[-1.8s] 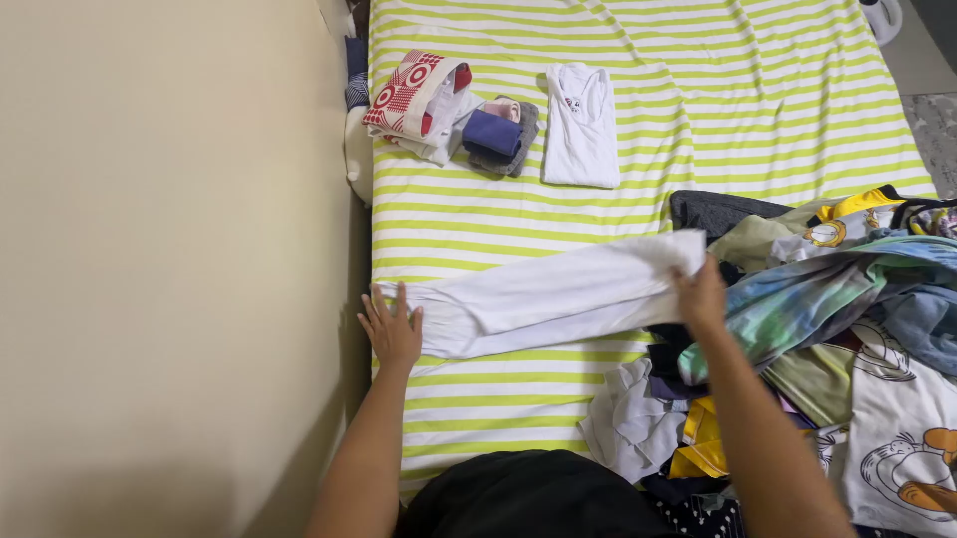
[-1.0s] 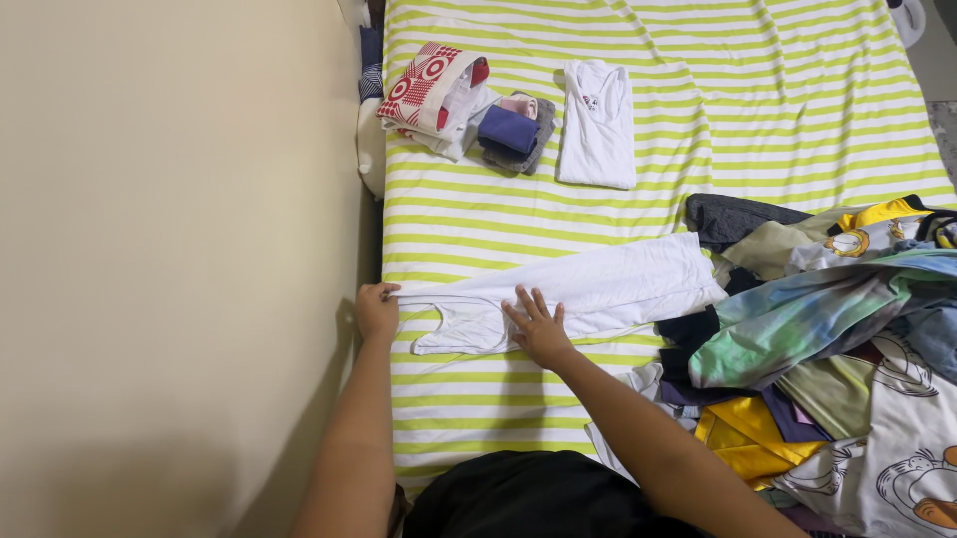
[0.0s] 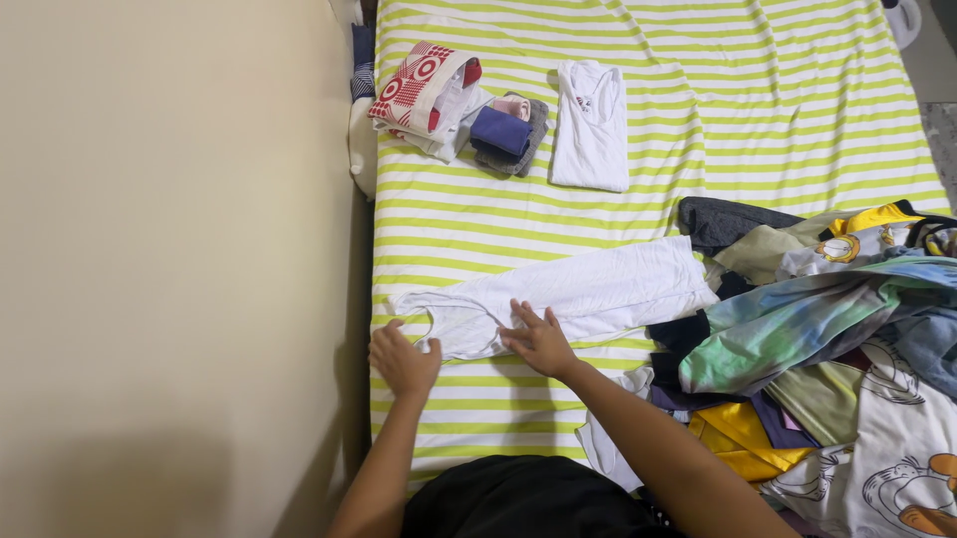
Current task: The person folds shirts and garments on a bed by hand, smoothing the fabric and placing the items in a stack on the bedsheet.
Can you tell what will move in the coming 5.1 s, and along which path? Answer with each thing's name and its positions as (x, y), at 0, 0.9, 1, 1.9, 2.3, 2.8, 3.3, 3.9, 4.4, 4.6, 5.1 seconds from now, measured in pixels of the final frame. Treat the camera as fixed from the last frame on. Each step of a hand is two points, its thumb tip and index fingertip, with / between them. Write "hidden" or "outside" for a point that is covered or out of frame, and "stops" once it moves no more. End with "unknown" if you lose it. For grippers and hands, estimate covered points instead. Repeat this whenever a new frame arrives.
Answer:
white tank top: (550, 300) (544, 300) (544, 297) (471, 318) (468, 315) (516, 282) (591, 193) (578, 130) (620, 74) (652, 25) (641, 4)
left hand: (430, 341)/(402, 324) (420, 321)/(375, 294) (415, 323)/(374, 298) (430, 336)/(422, 322) (420, 342)/(390, 329) (458, 255)/(512, 240) (544, 169)/(586, 166) (544, 182)/(526, 185) (574, 80)/(568, 76) (598, 20)/(592, 22) (592, 27)/(582, 19)
right hand: (511, 345)/(503, 334) (662, 274)/(692, 262) (664, 260)/(675, 254) (546, 322)/(549, 314) (526, 307)/(527, 303) (541, 325)/(554, 280) (591, 246)/(607, 233) (588, 194)/(592, 190) (638, 95)/(643, 91) (672, 39)/(678, 37) (656, 40)/(666, 36)

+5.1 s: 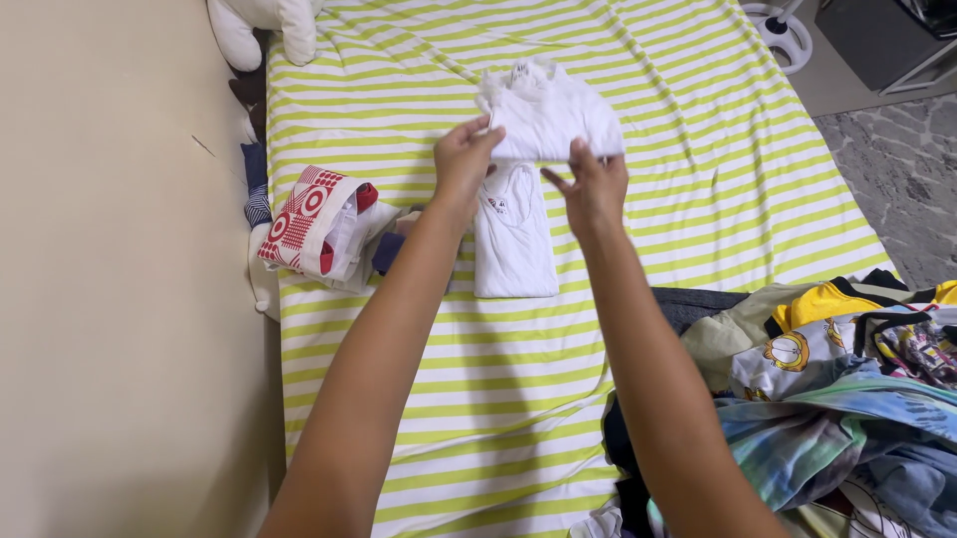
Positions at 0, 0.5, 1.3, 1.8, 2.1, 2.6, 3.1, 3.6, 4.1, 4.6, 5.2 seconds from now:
white tank top: (550, 117) (514, 230) (531, 251) stops
green and blue tie-dye tank top: (808, 439) (808, 439) (808, 439) (745, 411) outside outside outside (524, 463) (485, 424) (481, 429) outside
left hand: (501, 134)/(490, 121) (481, 291)/(474, 287) (463, 445)/(456, 422) (471, 486)/(468, 462) outside outside outside (301, 517)/(297, 509) outside (435, 502)/(420, 494) outside
right hand: (576, 145)/(586, 134) (552, 290)/(553, 291) (730, 483)/(736, 477) outside outside outside outside/(708, 521) (813, 505)/(806, 500) (628, 498)/(625, 490) (622, 536)/(623, 529) outside

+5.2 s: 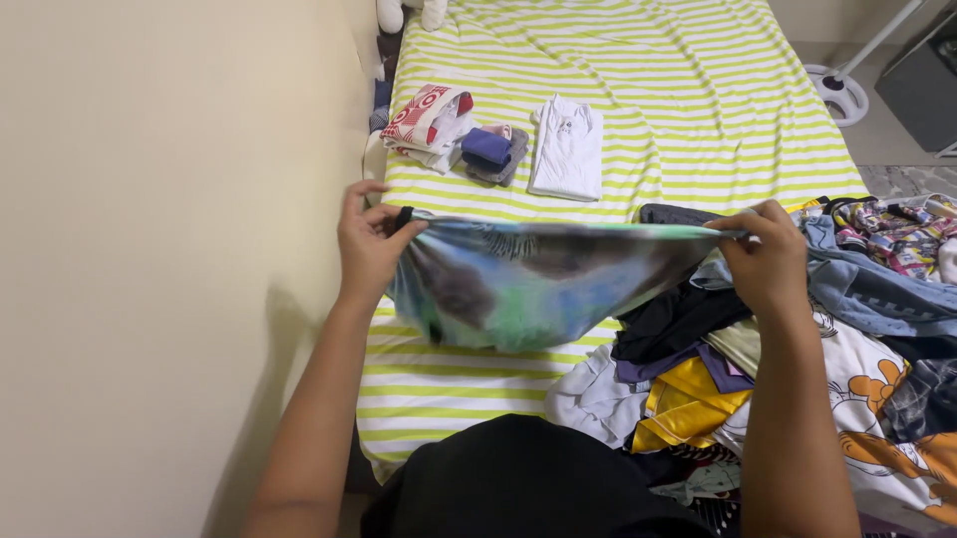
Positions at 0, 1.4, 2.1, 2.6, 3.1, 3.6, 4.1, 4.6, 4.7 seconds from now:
green and blue tie-dye tank top: (531, 279) (508, 302) (495, 327) (504, 339) (498, 338) (493, 340) (531, 315) (493, 341) (492, 341)
left hand: (424, 223)/(397, 198) (410, 317)/(380, 319) (381, 323)/(364, 302) (450, 263)/(441, 275) (417, 256)/(404, 254) (414, 265)/(410, 252) (454, 274)/(445, 256) (386, 283)/(388, 276) (388, 287)/(389, 280)
right hand: (716, 241)/(716, 224) (628, 363)/(624, 351) (584, 319)/(584, 323) (550, 256)/(561, 257) (588, 252)/(591, 253) (560, 260)/(576, 261) (680, 185)/(686, 180) (631, 218)/(631, 207) (592, 240)/(592, 234)

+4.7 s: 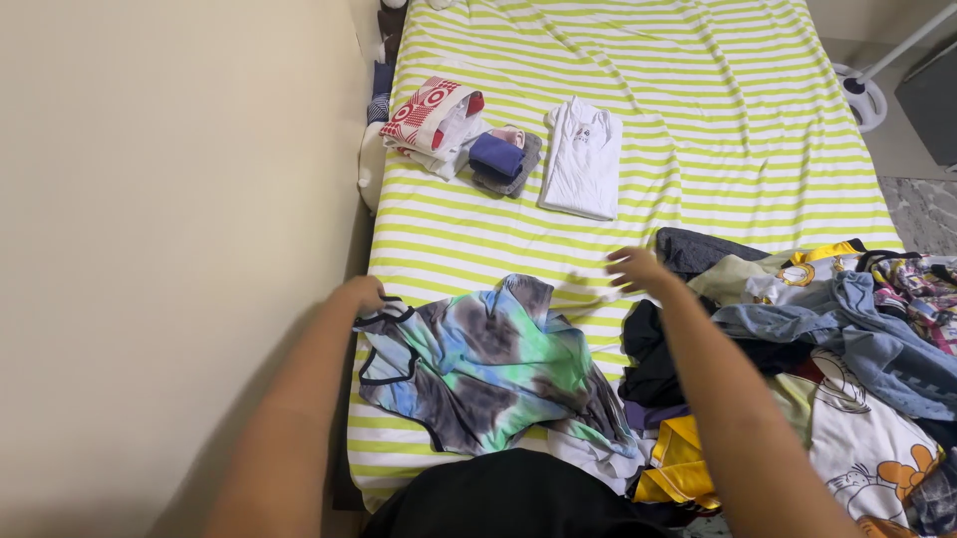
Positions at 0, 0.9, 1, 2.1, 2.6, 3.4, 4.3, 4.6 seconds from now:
green and blue tie-dye tank top: (490, 366) (506, 335) (506, 319) (488, 334) (482, 331) (490, 331) (487, 347) (484, 354)
left hand: (382, 303)/(383, 294) (409, 281)/(412, 270) (413, 255)/(416, 246) (372, 404)/(346, 366) (405, 307)/(379, 276) (411, 258)/(410, 237) (398, 314)/(398, 306) (393, 330)/(398, 322)
right hand: (607, 269)/(607, 261) (626, 218)/(625, 213) (622, 205)/(624, 197) (623, 456)/(617, 442) (571, 259)/(582, 269) (571, 255)/(585, 247) (595, 309)/(593, 306) (597, 330)/(588, 328)

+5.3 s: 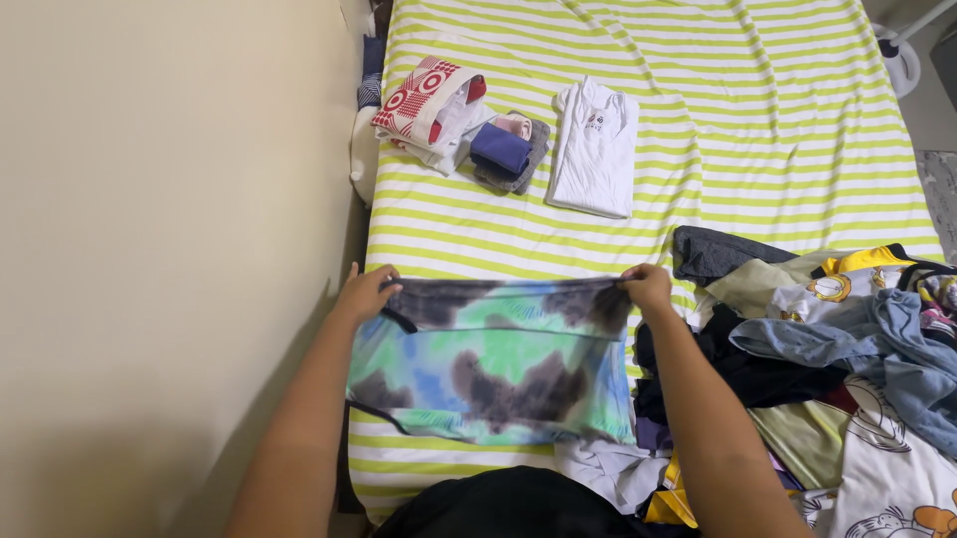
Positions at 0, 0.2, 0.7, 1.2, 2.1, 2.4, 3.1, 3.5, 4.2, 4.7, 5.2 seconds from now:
green and blue tie-dye tank top: (493, 356) (506, 323) (502, 326) (502, 337) (505, 309) (506, 299) (507, 303) (515, 302) (558, 311) (500, 301) (473, 300)
left hand: (400, 287)/(394, 281) (416, 255)/(411, 246) (362, 289)/(344, 297) (448, 410)/(450, 385) (438, 306)/(425, 304) (444, 279)/(435, 278) (413, 314)/(388, 301) (371, 319)/(362, 315) (498, 336)/(518, 315) (436, 272)/(469, 268) (422, 296)/(418, 269)
right hand: (616, 283)/(622, 277) (638, 256)/(644, 249) (629, 299)/(647, 274) (616, 412)/(622, 399) (619, 315)/(628, 313) (629, 320)/(636, 317) (618, 306)/(639, 309) (653, 290)/(669, 287) (696, 304)/(694, 297) (539, 286)/(533, 259) (545, 316)/(547, 310)

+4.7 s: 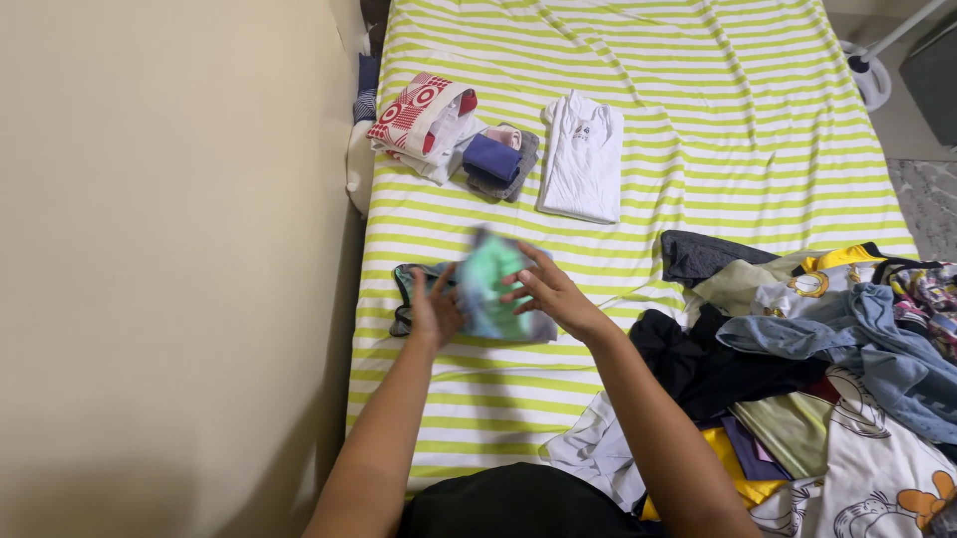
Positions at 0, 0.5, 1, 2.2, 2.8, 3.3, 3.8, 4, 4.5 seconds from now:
green and blue tie-dye tank top: (490, 293) (465, 298) (456, 300) (606, 278) (681, 84) (657, 169) (671, 186) stops
pink multicolored patterned garment: (926, 297) (926, 297) (926, 297) (926, 297) (926, 297) (926, 297) (926, 297) outside outside
left hand: (429, 271)/(460, 267) (416, 298)/(411, 272) (531, 313)/(532, 291) (475, 319)/(446, 290) (472, 330)/(440, 298) unknown
right hand: (528, 278)/(521, 255) (536, 314)/(538, 309) (528, 329)/(543, 325) (652, 276)/(589, 244) (703, 110)/(669, 107) (649, 239)/(639, 228) (800, 278)/(800, 263) (943, 353)/outside (624, 347)/(632, 314)

